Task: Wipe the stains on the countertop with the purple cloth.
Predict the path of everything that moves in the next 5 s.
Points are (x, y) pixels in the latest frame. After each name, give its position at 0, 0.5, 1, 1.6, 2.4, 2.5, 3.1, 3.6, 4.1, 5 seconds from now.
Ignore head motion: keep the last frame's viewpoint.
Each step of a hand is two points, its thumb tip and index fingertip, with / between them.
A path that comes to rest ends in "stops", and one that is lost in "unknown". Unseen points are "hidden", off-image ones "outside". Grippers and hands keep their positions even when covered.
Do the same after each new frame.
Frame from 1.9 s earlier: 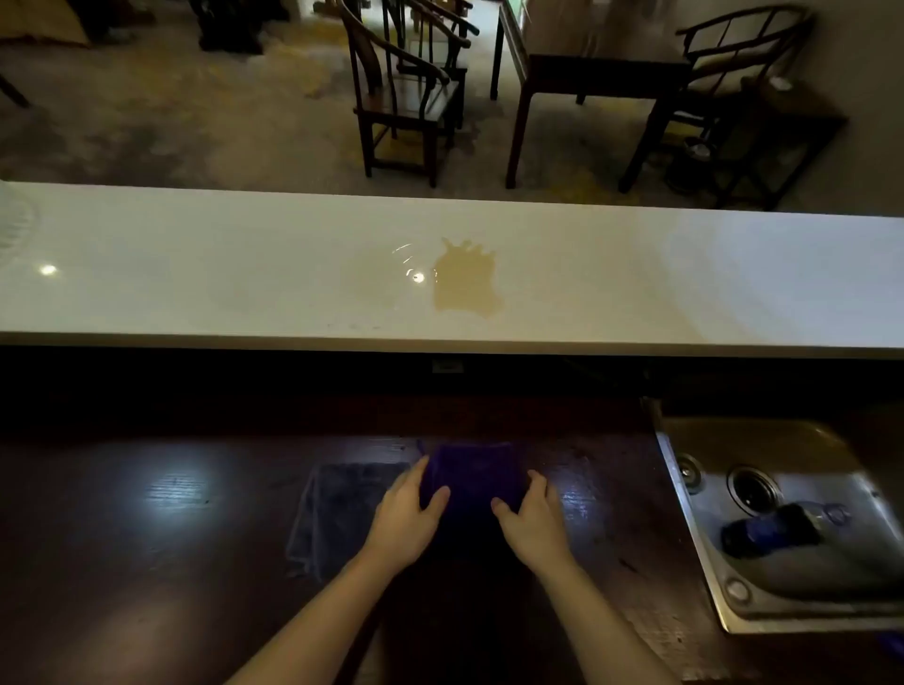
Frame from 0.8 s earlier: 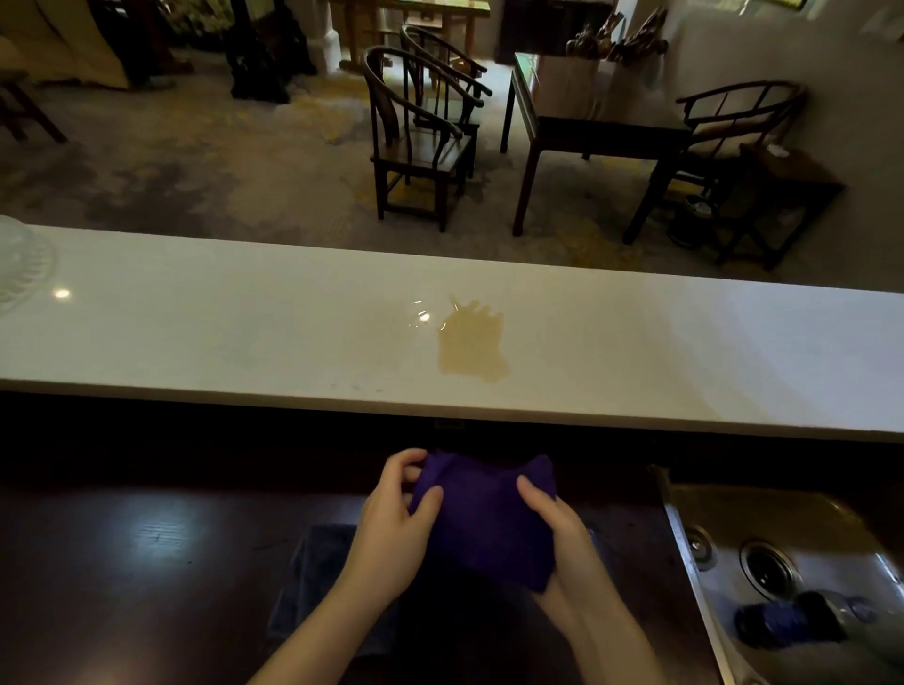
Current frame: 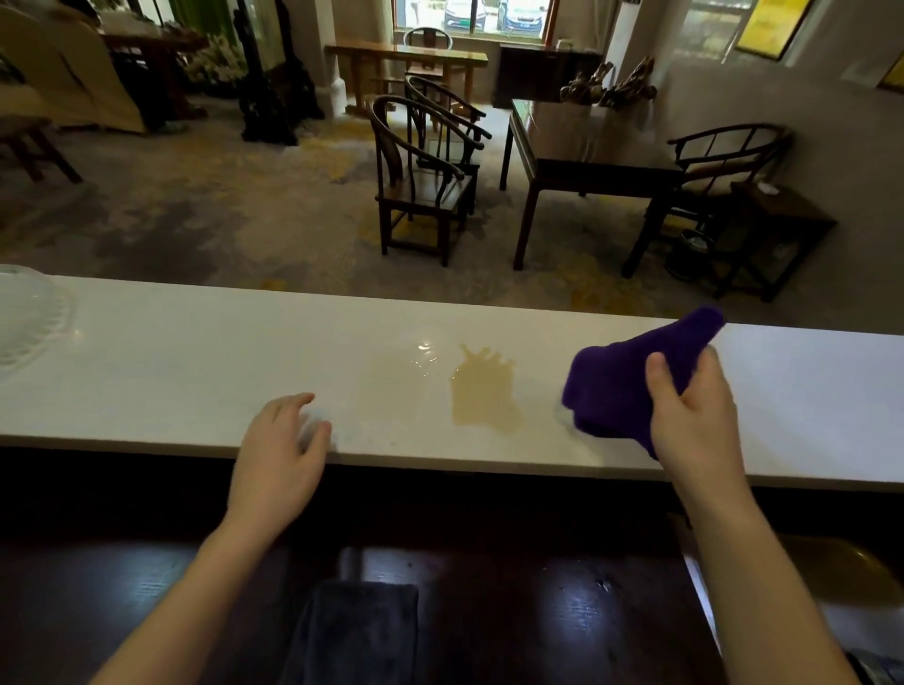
purple cloth: (636, 381) (567, 407) (459, 402) (361, 399) (554, 382) (557, 379) (460, 344) (363, 366) (412, 403) (453, 354)
left hand: (322, 428)/(310, 401) (319, 444)/(302, 413) (319, 445)/(298, 410) (309, 453)/(287, 409) (320, 451)/(285, 416) stops
right hand: (648, 355)/(657, 336) (532, 426)/(538, 406) (415, 415)/(431, 382) (301, 427)/(307, 395) (513, 386)/(517, 364) (517, 378)/(528, 354) (418, 348)/(427, 329) (322, 392)/(320, 374) (387, 434)/(377, 411) (421, 362)/(419, 345)

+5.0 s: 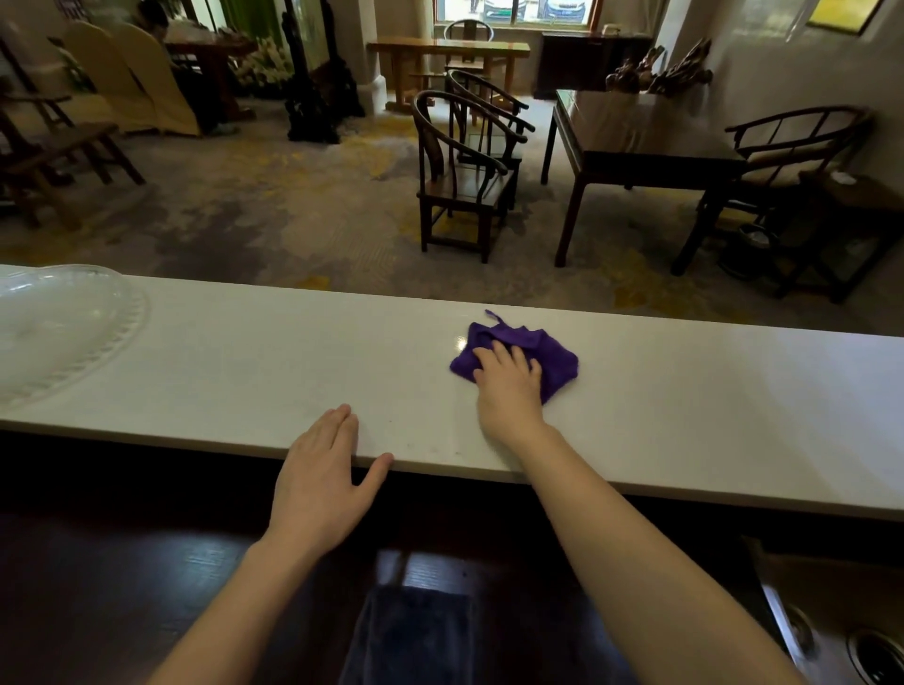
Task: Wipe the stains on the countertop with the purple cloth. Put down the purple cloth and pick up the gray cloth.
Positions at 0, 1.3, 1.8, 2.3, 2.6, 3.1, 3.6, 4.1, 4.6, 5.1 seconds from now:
purple cloth: (516, 360) (490, 512) (530, 617) (554, 652) (552, 648) (556, 656) (560, 648) stops
gray cloth: (411, 637) (411, 637) (411, 637) (411, 637) (411, 637) (421, 667) (418, 659) (417, 648) (436, 575) (561, 452)
left hand: (384, 455)/(351, 419) (466, 579)/(481, 487) (506, 558)/(522, 565) (523, 615)/(534, 616) (521, 624)/(518, 598) (400, 623)/(391, 594) (393, 642)/(359, 645) (383, 631)/(373, 637) (401, 547)/(395, 537) (416, 425)/(412, 405)
right hand: (482, 368)/(478, 350) (539, 446)/(509, 447) (571, 579)/(567, 574) (594, 631)/(586, 620) (597, 635)/(594, 618) (543, 631)/(555, 598) (431, 642)/(475, 629) (428, 627)/(437, 614) (451, 551)/(432, 538) (596, 425)/(574, 408)

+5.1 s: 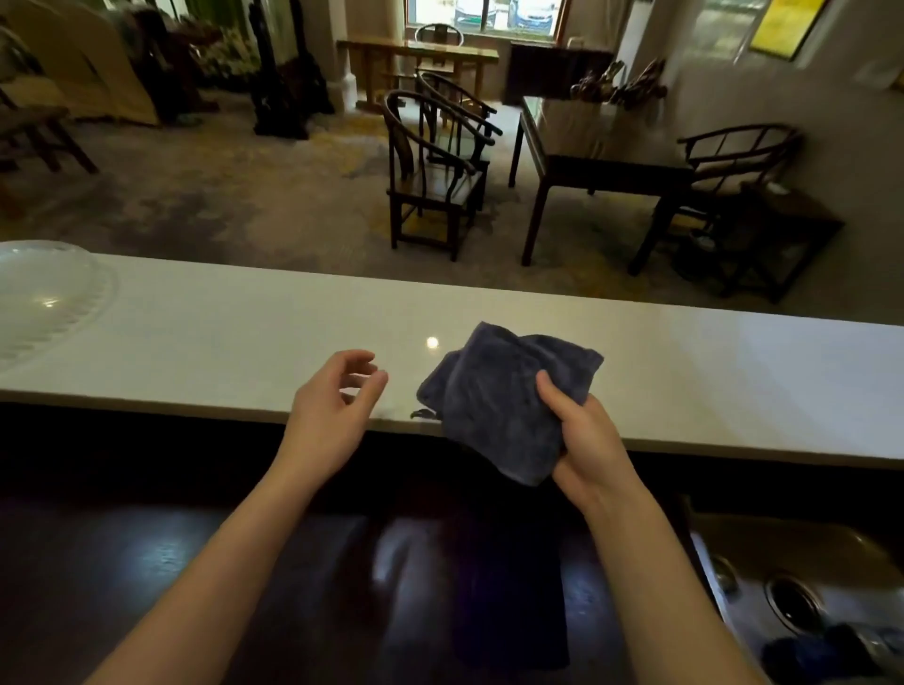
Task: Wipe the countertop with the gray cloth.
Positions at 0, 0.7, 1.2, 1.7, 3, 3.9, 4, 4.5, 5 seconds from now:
gray cloth: (508, 397) (612, 385) (435, 376) (387, 366) (522, 315) (393, 352) (421, 357) (584, 346) (492, 313)
left hand: (382, 376)/(378, 360) (350, 414)/(318, 387) (345, 433)/(316, 394) (346, 428)/(315, 388) (343, 427)/(313, 395) (345, 427)/(313, 393) (345, 426)/(314, 392) (348, 422)/(315, 392) (343, 428)/(314, 390)
right hand: (537, 371)/(520, 359) (563, 396)/(589, 367) (401, 409)/(409, 358) (369, 402)/(349, 365) (480, 315)/(495, 309) (379, 390)/(368, 357) (409, 393)/(398, 361) (546, 355)/(556, 342) (451, 323)/(455, 311)

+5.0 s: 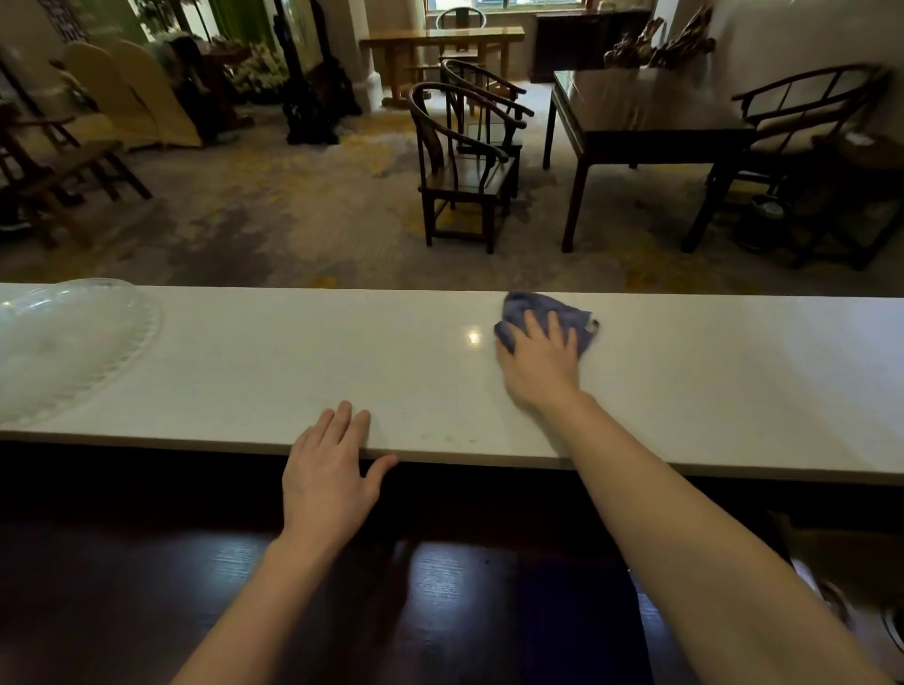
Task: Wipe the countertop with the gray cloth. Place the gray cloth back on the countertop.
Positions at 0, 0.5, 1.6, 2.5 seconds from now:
gray cloth: (545, 325) (401, 373) (472, 487) (461, 642)
left hand: (390, 462)/(357, 421) (388, 465)/(348, 420) (427, 454)/(425, 425) (432, 626)/(417, 593)
right hand: (498, 337)/(501, 322) (379, 406)/(373, 376) (524, 402)/(488, 420) (498, 634)/(500, 615)

